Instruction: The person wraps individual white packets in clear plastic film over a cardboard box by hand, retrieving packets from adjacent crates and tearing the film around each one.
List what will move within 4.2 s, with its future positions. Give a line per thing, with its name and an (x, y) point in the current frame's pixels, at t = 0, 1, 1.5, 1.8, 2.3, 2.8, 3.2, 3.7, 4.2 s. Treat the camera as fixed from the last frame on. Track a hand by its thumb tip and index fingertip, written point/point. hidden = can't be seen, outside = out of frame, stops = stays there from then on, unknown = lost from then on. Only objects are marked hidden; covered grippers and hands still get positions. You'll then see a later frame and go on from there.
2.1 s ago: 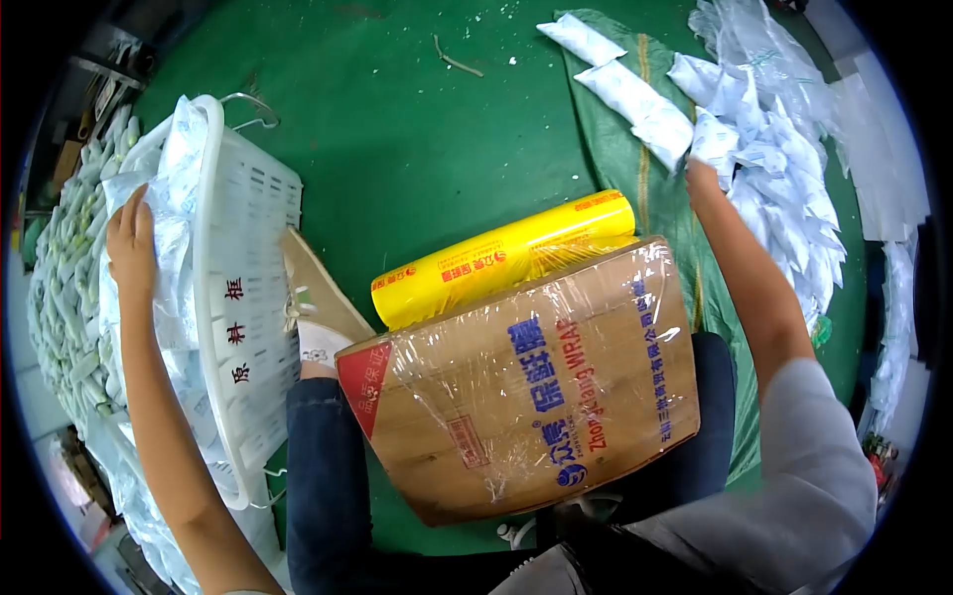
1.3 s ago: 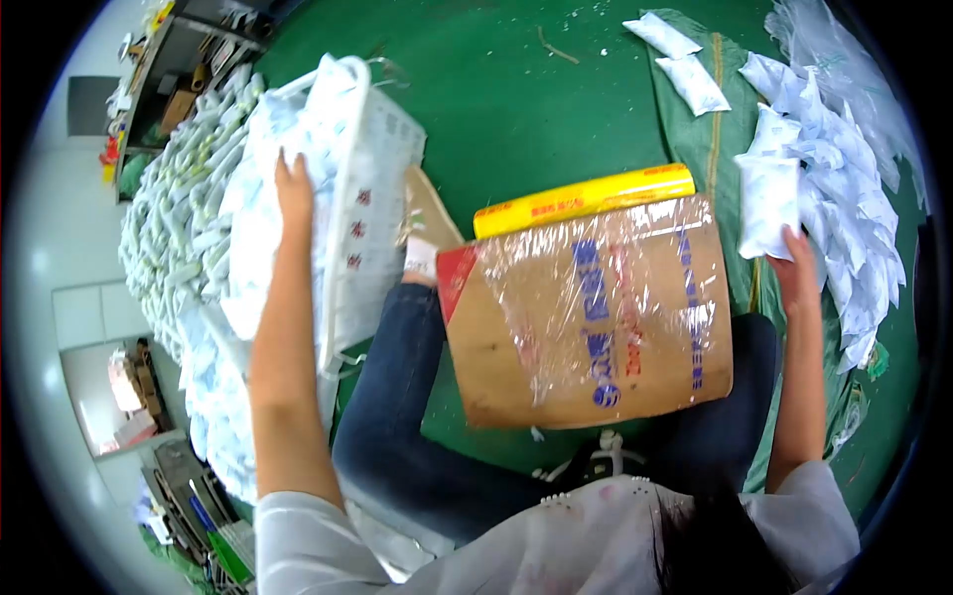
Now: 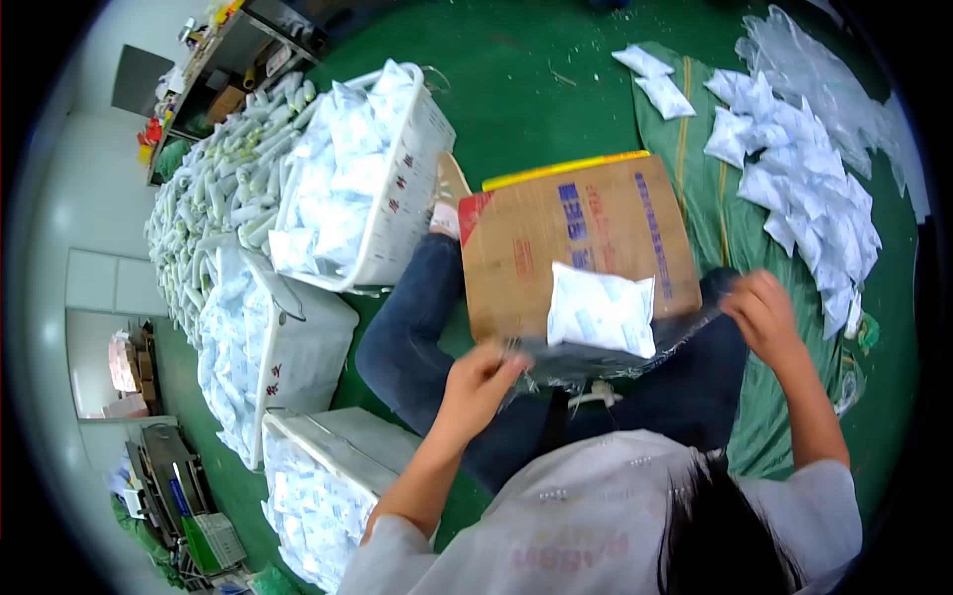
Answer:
white packet: (602, 309) (590, 253) (591, 287) (595, 293) (608, 316) (601, 267) (604, 239) (584, 243) (641, 415)
clear plastic film: (603, 354) (590, 232) (586, 244) (592, 246) (579, 269) (577, 221) (575, 213) (587, 202) (591, 214)
left hand: (515, 359)/(524, 363) (576, 223)/(586, 248) (595, 251)/(613, 211) (599, 247)/(609, 207) (571, 249)/(578, 220) (577, 271)/(562, 234) (572, 241)/(570, 224) (587, 208)/(594, 170) (607, 246)/(615, 212)
right hand: (730, 309)/(734, 303) (598, 284)/(570, 259) (581, 302)/(566, 283) (593, 300)/(578, 285) (590, 335)/(580, 309) (610, 281)/(586, 255) (638, 263)/(620, 234) (610, 262)/(582, 230) (659, 440)/(625, 398)

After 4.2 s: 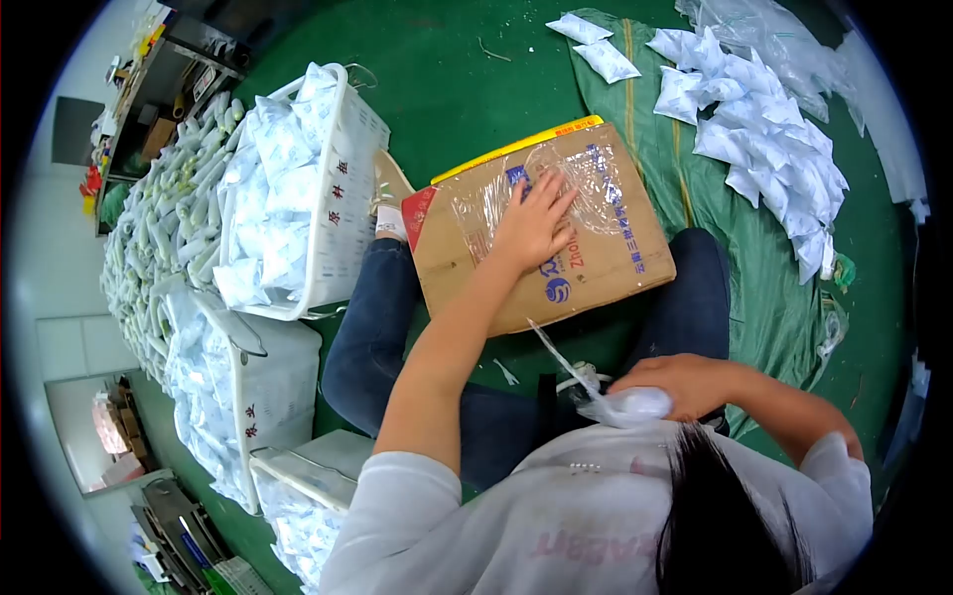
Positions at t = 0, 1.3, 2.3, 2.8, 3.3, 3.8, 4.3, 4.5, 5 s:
white packet: (634, 405) (491, 295) (223, 274) (231, 289) hidden hidden hidden hidden hidden
white packet: (677, 94) (677, 94) (677, 94) (677, 94) (677, 94) (665, 101) (649, 112) (532, 152) (528, 183)
clear plastic film: (543, 193) hidden (534, 204) (534, 204) (534, 204) (534, 204) (534, 204) (514, 208) (547, 216)
left hand: (568, 228)/(572, 190) (423, 338)/(461, 300) (247, 302)/(218, 302) (289, 265)/(266, 252) (334, 267)/(302, 246) (483, 258)/(454, 232) (445, 267)/(431, 258) (465, 239)/(453, 242) (471, 230)/(475, 236)
right hand: (657, 426)/(614, 390) (524, 304)/(514, 265) (591, 355)/(577, 328) (613, 307)/(606, 280) (665, 137)/(670, 125) (592, 75)/(603, 58) (644, 139)/(661, 106) (569, 191)/(549, 120) (606, 229)/(615, 199)

